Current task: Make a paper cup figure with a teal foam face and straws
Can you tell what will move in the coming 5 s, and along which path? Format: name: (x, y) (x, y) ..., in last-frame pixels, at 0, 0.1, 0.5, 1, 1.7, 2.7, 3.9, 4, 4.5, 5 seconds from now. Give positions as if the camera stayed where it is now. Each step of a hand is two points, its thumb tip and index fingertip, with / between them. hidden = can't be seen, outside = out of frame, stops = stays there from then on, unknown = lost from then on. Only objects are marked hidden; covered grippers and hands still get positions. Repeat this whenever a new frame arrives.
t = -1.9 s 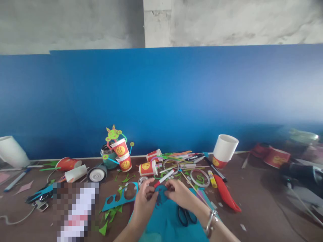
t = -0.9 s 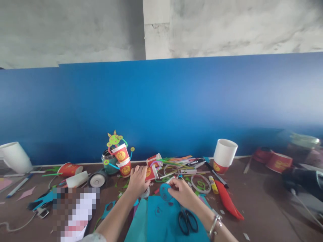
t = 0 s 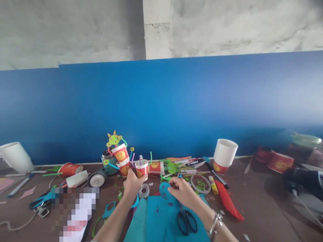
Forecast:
round teal foam face: (165, 190) (165, 191) (164, 192) (155, 190) (155, 191) (154, 200) hidden hidden (153, 203) (153, 203)
thin white tape roll: (200, 184) (200, 184) (200, 184) (200, 184) (200, 184) (200, 184) (202, 182) (199, 182) (179, 172) (165, 180)
left hand: (144, 174)/(135, 170) (143, 174)/(134, 169) (158, 187)/(154, 182) (156, 190)/(151, 197) (155, 192)/(153, 191) (151, 195)/(151, 192) (147, 191)/(151, 189) (151, 192)/(155, 192) (156, 194)/(160, 187) (158, 198)/(162, 183)
right hand: (170, 189)/(170, 190) (170, 189)/(170, 190) (169, 189)/(168, 194) (166, 208)/(162, 203) (177, 211)/(168, 212) (165, 223)/(161, 219) (190, 186)/(185, 186) (197, 186)/(193, 184) (181, 174)/(179, 176) (166, 191)/(161, 186)

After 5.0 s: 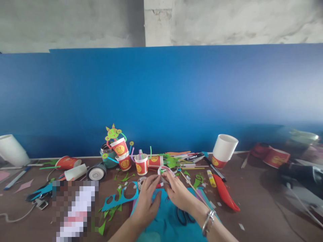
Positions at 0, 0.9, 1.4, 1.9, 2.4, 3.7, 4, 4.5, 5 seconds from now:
red paper cup with purple and green straws: (142, 165) (142, 165) (142, 165) (142, 165) (142, 165) (141, 161) (140, 160) (162, 184) (165, 186)
thin white tape roll: (165, 174) (163, 177) (161, 178) (161, 178) (157, 182) (198, 182) (198, 182) hidden hidden
left hand: (158, 191)/(161, 176) (156, 185)/(159, 185) (155, 185)/(157, 188) (155, 185)/(156, 187) (152, 180)/(152, 184) (145, 165)/(134, 160) (144, 162)/(135, 158) (161, 190)/(154, 174) (163, 194)/(156, 178)
right hand: (166, 184)/(161, 179) (164, 185)/(158, 185) (163, 186)/(157, 188) (163, 186)/(158, 188) (163, 180)/(162, 184) (168, 173)/(167, 177) (167, 173)/(167, 178) (175, 168)/(173, 170) (175, 170)/(173, 172)

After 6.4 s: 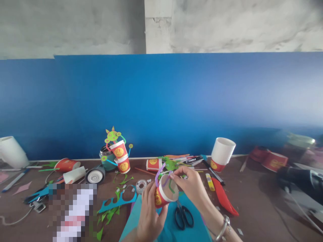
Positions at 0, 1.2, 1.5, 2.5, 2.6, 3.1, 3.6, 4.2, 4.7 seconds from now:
red paper cup with purple and green straws: (166, 191) (166, 192) (168, 198) (168, 217) (169, 220) (168, 208) (162, 199) stops
left hand: (161, 200)/(157, 183) (163, 201)/(158, 184) (168, 203)/(167, 185) (170, 192)/(165, 195) (170, 194)/(164, 196) (167, 192)/(164, 198) (158, 183)/(158, 187) (158, 186)/(160, 189) (156, 188)/(160, 188)
right hand: (172, 174)/(174, 178) (170, 177)/(169, 177) (169, 181)/(169, 185) (166, 186)/(164, 187) (167, 186)/(164, 187) (164, 183)/(165, 191) (165, 183)/(164, 189) (164, 184)/(164, 190) (165, 184)/(162, 192)

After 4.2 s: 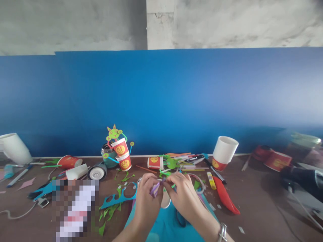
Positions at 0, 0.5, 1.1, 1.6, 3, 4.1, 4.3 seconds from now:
red paper cup with purple and green straws: (164, 198) (163, 197) (163, 197) (146, 185) (147, 186) (160, 209) (159, 209)
round teal foam face: hidden hidden hidden (153, 200) (158, 195) (165, 180) (164, 180)
left hand: (159, 184)/(161, 187) (158, 185)/(162, 186) (158, 185)/(161, 187) (147, 168)/(145, 172) (149, 167)/(148, 165) (167, 187)/(168, 184) (167, 190)/(168, 185)
right hand: (166, 182)/(166, 188) (166, 182)/(164, 189) (167, 186)/(165, 190) (178, 180)/(173, 183) (155, 197)/(152, 187) (168, 178)/(164, 172) (168, 178)/(164, 171)

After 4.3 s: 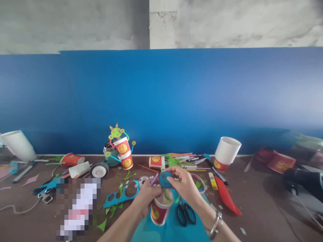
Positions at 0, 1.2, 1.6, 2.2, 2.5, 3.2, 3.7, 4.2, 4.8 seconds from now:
red paper cup with purple and green straws: (161, 208) (161, 205) (163, 206) (164, 204) (165, 207) (164, 203) (151, 188) (163, 209) (168, 226)
round teal foam face: (166, 179) (162, 176) (162, 176) (162, 178) (162, 178) (159, 178) (144, 165) (160, 178) (171, 191)
left hand: (168, 189)/(169, 184) (168, 182)/(167, 180) (168, 181)/(166, 181) (168, 181)/(166, 182) (168, 181)/(165, 185) (165, 178)/(161, 185) (150, 166)/(148, 167) (163, 177)/(164, 176) (173, 192)/(172, 189)
right hand: (169, 178)/(165, 171) (168, 180)/(164, 169) (169, 179)/(165, 177) (167, 177)/(163, 171) (168, 177)/(165, 174) (167, 173)/(163, 171) (174, 198)/(165, 196) (174, 175)/(173, 176) (169, 176)/(168, 176)

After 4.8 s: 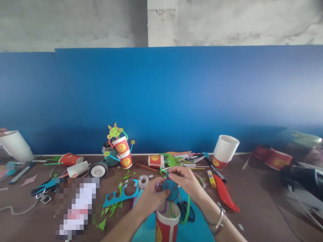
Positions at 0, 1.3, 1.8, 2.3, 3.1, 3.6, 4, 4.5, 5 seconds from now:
red paper cup with purple and green straws: (167, 224) (155, 216) stops
round teal foam face: (170, 190) (153, 184) hidden hidden hidden hidden hidden (152, 189) hidden
thin white tape roll: (198, 182) (198, 182) (191, 180) (173, 172) (167, 175) (167, 175) (168, 175) (187, 176) (198, 183)
left hand: (172, 191)/(171, 187) (161, 182)/(163, 171) (161, 177)/(163, 180) (170, 189)/(172, 192) (161, 181)/(162, 181) (155, 189)/(164, 188) (155, 188)/(163, 190) (157, 171)/(154, 171) (161, 173)/(160, 174)
right hand: (168, 174)/(167, 175) (166, 177)/(164, 177) (197, 186)/(195, 188) (173, 180)/(176, 182) (167, 181)/(164, 183) (165, 182)/(167, 189) (163, 179)/(167, 187) (185, 175)/(184, 180) (166, 175)/(167, 181)

